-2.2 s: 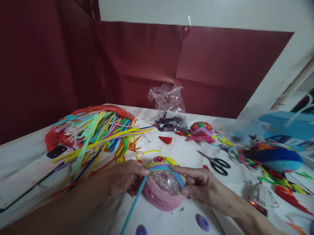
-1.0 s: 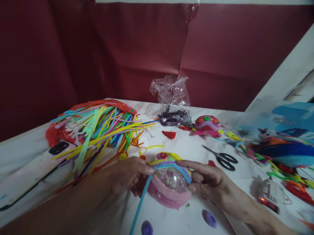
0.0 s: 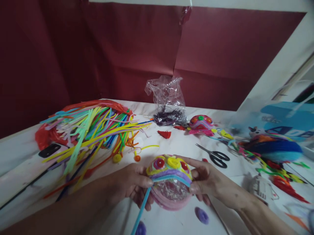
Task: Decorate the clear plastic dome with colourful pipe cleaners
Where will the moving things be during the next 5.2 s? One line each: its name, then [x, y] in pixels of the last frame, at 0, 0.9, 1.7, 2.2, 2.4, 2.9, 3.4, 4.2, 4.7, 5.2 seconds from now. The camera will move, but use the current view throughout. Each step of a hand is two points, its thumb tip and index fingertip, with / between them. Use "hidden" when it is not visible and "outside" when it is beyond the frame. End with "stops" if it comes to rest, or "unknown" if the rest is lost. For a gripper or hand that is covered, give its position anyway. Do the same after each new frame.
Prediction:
clear plastic dome decorated with pink and yellow pipe cleaners: [170, 182] [170, 186] [172, 184] [172, 183] [171, 183] [169, 180] [165, 178] [166, 180] stops
light blue pipe cleaner: [149, 190] [148, 196] [134, 213] [144, 209] [142, 208] [144, 198] [131, 192] [130, 199] [132, 199] [132, 198]
left hand: [153, 186]/[156, 192] [170, 183]/[170, 174] [162, 172]/[168, 175] [162, 170]/[166, 176] [161, 169]/[166, 175] [158, 164]/[164, 166] [154, 160]/[159, 161] [154, 162]/[159, 164] [163, 166]/[163, 167] [165, 164]/[168, 167]
right hand: [186, 190]/[170, 159] [182, 192]/[167, 159] [182, 194]/[167, 160] [180, 192]/[168, 161] [182, 194]/[168, 160] [176, 187]/[168, 161] [174, 190]/[168, 161] [175, 188]/[168, 162] stops

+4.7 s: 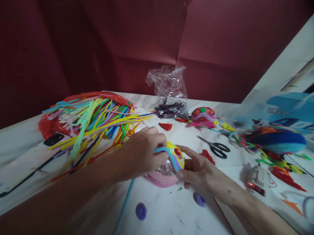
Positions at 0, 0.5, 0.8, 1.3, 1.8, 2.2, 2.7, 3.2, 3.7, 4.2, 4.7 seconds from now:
clear plastic dome decorated with pink and yellow pipe cleaners: [166, 166] [167, 164] [167, 164] [164, 166] [163, 167] [162, 164] [161, 164] [160, 165] stops
light blue pipe cleaner: [132, 181] [132, 181] [138, 180] [132, 180] [137, 172] [139, 165] [136, 164] [136, 165] [136, 167] stops
left hand: [162, 152]/[163, 154] [165, 150]/[167, 153] [160, 150]/[161, 155] [157, 149]/[158, 154] [156, 150]/[158, 155] [157, 146]/[159, 149] [156, 147]/[158, 149] [159, 152]/[159, 146] [161, 154]/[163, 144] stops

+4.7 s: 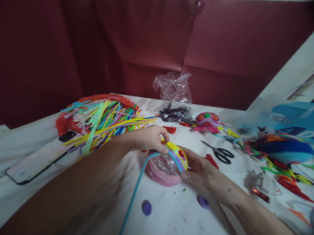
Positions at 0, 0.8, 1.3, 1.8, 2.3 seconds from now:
light blue pipe cleaner: [145, 164] [146, 163] [151, 167] [148, 177] [153, 182]
left hand: [167, 154]/[168, 145] [170, 151]/[167, 143] [159, 139]/[160, 135] [175, 172]/[166, 138] [178, 165]/[180, 152]
right hand: [180, 175]/[172, 148] [180, 169]/[172, 150] [180, 170]/[172, 149] [181, 164]/[178, 154] [181, 165]/[182, 165]

